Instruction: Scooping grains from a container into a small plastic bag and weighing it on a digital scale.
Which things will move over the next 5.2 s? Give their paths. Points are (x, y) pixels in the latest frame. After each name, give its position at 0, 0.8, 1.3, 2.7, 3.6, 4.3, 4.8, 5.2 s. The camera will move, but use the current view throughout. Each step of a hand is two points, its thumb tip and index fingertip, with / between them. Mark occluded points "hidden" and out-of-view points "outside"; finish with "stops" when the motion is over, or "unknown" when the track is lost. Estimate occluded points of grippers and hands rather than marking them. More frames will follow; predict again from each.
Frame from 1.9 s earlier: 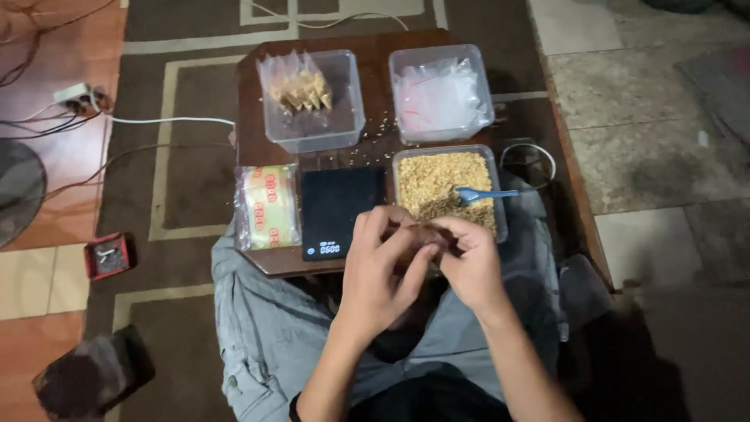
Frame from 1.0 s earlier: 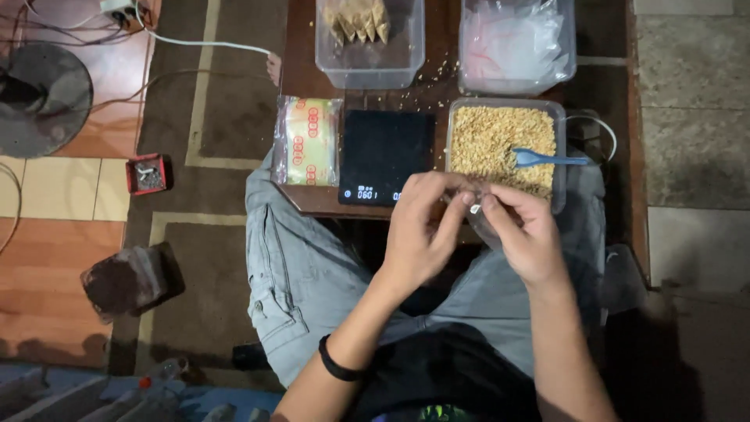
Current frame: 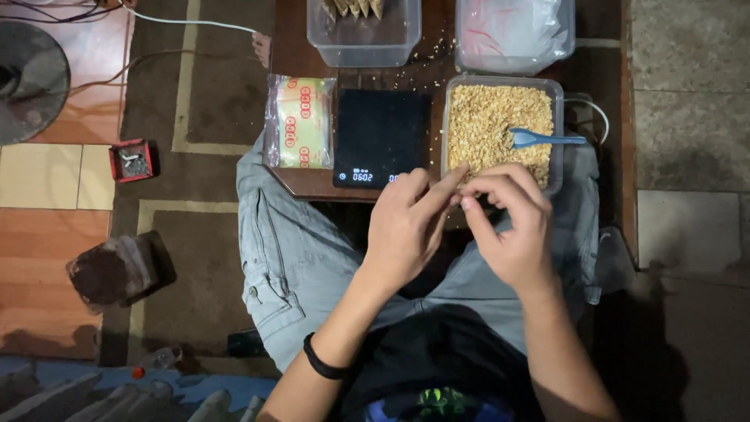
small clear plastic bag: (458, 193) (469, 183) (477, 181) (492, 211) (483, 186) (506, 161) (516, 151) (508, 149)
blue plastic spoon: (546, 140) (546, 140) (546, 140) (540, 136) (569, 146) (589, 142) (610, 137) (546, 166)
left hand: (458, 194)/(467, 169) (442, 196)/(437, 199) (424, 176)/(420, 149) (513, 235)/(506, 204) (503, 202)/(486, 170) (516, 184)/(502, 141) (526, 170)/(509, 127) (524, 170)/(504, 128)
right hand: (463, 193)/(460, 192) (504, 178)/(495, 183) (500, 187)/(497, 186) (542, 136)/(533, 130) (581, 143)/(573, 143) (608, 139)/(593, 138) (629, 133)/(632, 130) (556, 162)/(550, 162)

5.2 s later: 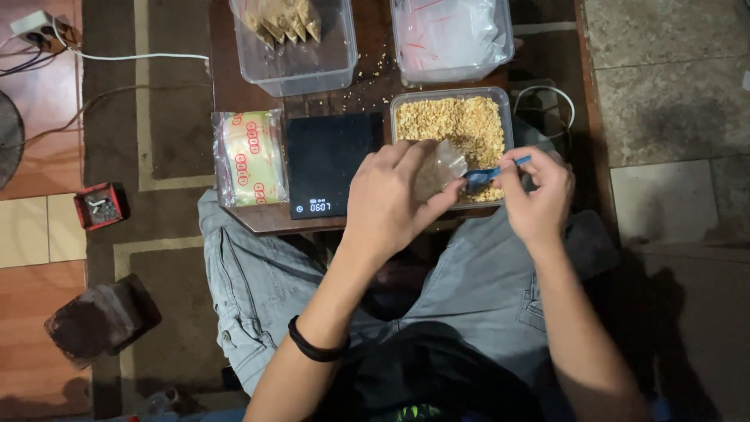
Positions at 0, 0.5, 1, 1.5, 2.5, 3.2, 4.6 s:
small clear plastic bag: (441, 169) (443, 178) (447, 171) (444, 171) (437, 165) (450, 175) (452, 186)
blue plastic spoon: (495, 171) (524, 150) (529, 135) (510, 144) (493, 164) (499, 158) (503, 168)
left hand: (459, 190)/(434, 146) (458, 202)/(436, 156) (462, 190)/(440, 148) (457, 192)/(435, 153) (451, 181)/(430, 142) (469, 193)/(449, 150) (470, 209)/(443, 158)
right hand: (505, 164)/(498, 166) (541, 141)/(527, 144) (547, 133)/(542, 127) (526, 138)/(514, 141) (505, 160)/(501, 157) (515, 155)/(508, 145) (522, 158)/(510, 159)

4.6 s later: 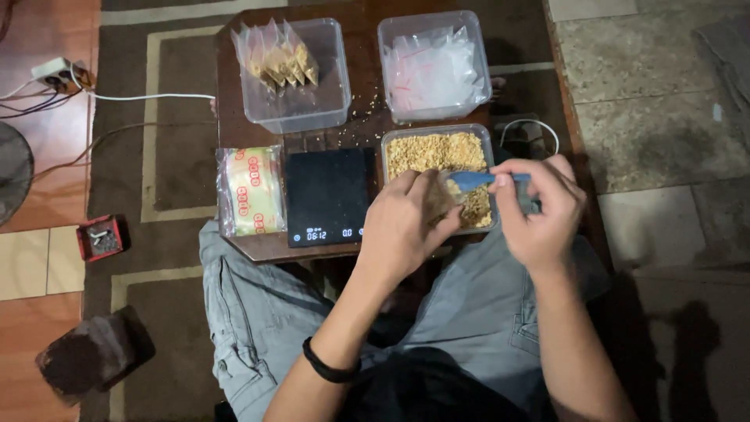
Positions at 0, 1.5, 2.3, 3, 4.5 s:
small clear plastic bag: (443, 197) (446, 189) (425, 184) (444, 191) (439, 195)
blue plastic spoon: (486, 178) (511, 170) (480, 188) (499, 169) (492, 179)
left hand: (460, 217)/(434, 172) (457, 204)/(435, 170) (442, 193)/(414, 158) (459, 206)/(440, 164) (453, 212)/(436, 169)
right hand: (503, 170)/(492, 171) (530, 169)/(527, 165) (487, 184)/(479, 185) (514, 165)/(510, 161) (507, 176)/(502, 170)

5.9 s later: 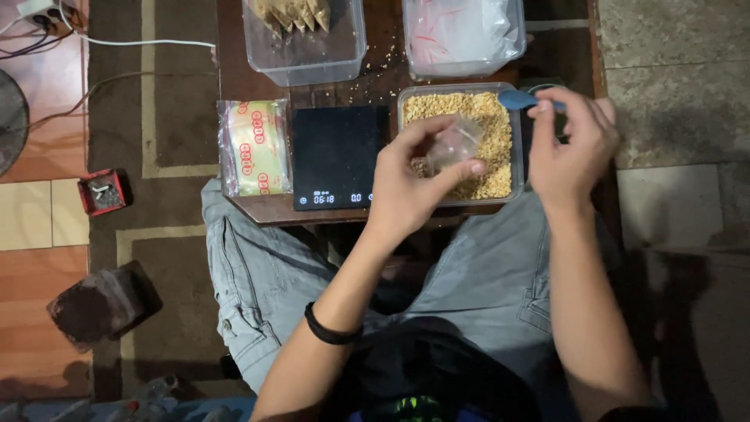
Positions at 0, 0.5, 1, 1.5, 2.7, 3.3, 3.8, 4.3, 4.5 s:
small clear plastic bag: (452, 147) (440, 144) (451, 146) (437, 144) (460, 153) (430, 144) (437, 152) (447, 153) (443, 148)
blue plastic spoon: (531, 102) (520, 113) (545, 111) (539, 123) (532, 136) (489, 169) (537, 129) (502, 129) (537, 118)
left hand: (481, 170)/(456, 124) (472, 172)/(442, 125) (471, 164)/(449, 125) (469, 161)/(440, 121) (479, 174)/(457, 128) (460, 156)/(430, 119) (462, 163)/(436, 129) (466, 169)/(441, 124) (467, 165)/(438, 123)
right hand: (546, 106)/(539, 95) (538, 109)/(525, 108) (569, 106)/(564, 102) (558, 117)/(556, 108) (555, 133)/(555, 128) (497, 165)/(487, 165) (560, 125)/(555, 120) (526, 126)/(520, 119) (559, 116)/(552, 113)

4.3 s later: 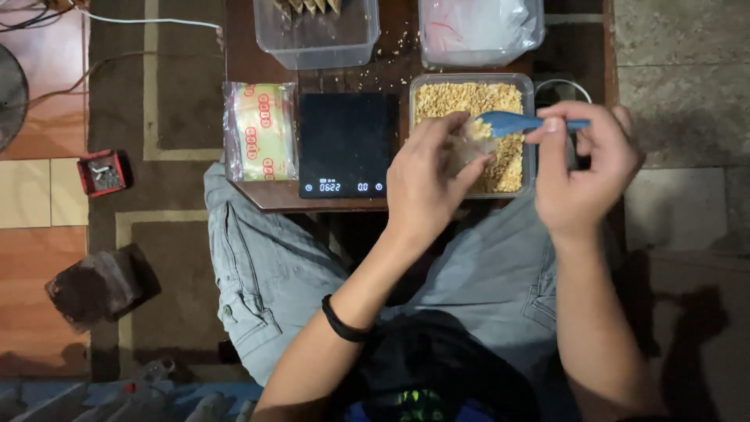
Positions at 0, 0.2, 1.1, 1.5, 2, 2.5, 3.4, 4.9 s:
small clear plastic bag: (469, 145) (464, 140) (435, 142) (440, 143) (472, 147) (448, 126) (437, 119) (478, 145)
blue plastic spoon: (527, 123) (563, 113) (538, 139) (512, 148) (569, 118) (531, 154) (482, 136) (559, 133)
left hand: (487, 163)/(464, 114) (488, 159)/(461, 114) (469, 150)/(433, 112) (474, 154)/(438, 116) (494, 167)/(475, 121) (474, 141)/(443, 100) (462, 136)/(428, 96) (495, 166)/(479, 121)
right hand: (553, 121)/(547, 113) (587, 112)/(580, 108) (562, 135)/(547, 133) (527, 146)/(514, 144) (597, 119)/(590, 114) (553, 152)/(544, 147) (498, 135)/(495, 124) (585, 131)/(586, 124)

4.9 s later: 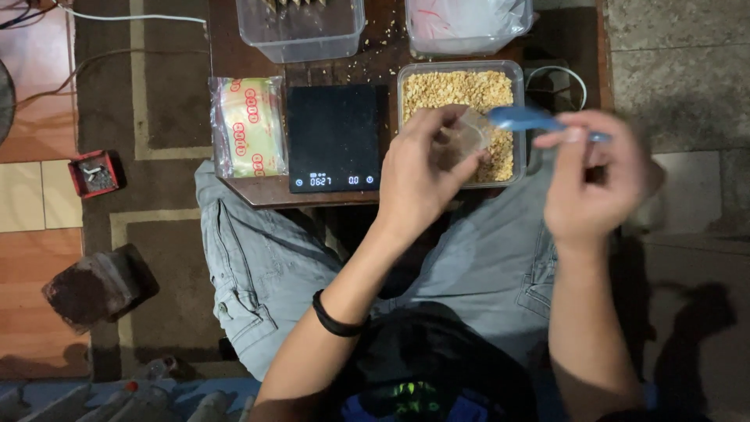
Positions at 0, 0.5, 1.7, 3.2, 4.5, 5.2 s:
small clear plastic bag: (464, 138) (451, 132) (443, 124) (443, 132) (462, 137) (442, 125)
blue plastic spoon: (546, 124) (521, 126) (523, 141) (513, 132) (564, 105) (508, 135)
left hand: (482, 160)/(464, 114) (475, 150)/(448, 110) (463, 135)/(444, 99) (468, 144)/(440, 99) (476, 159)/(454, 91) (466, 143)/(424, 83)
right hand: (572, 122)/(573, 114) (533, 127)/(520, 127) (541, 137)/(536, 136) (529, 129)/(524, 125) (595, 97)/(586, 98) (525, 135)/(519, 130)

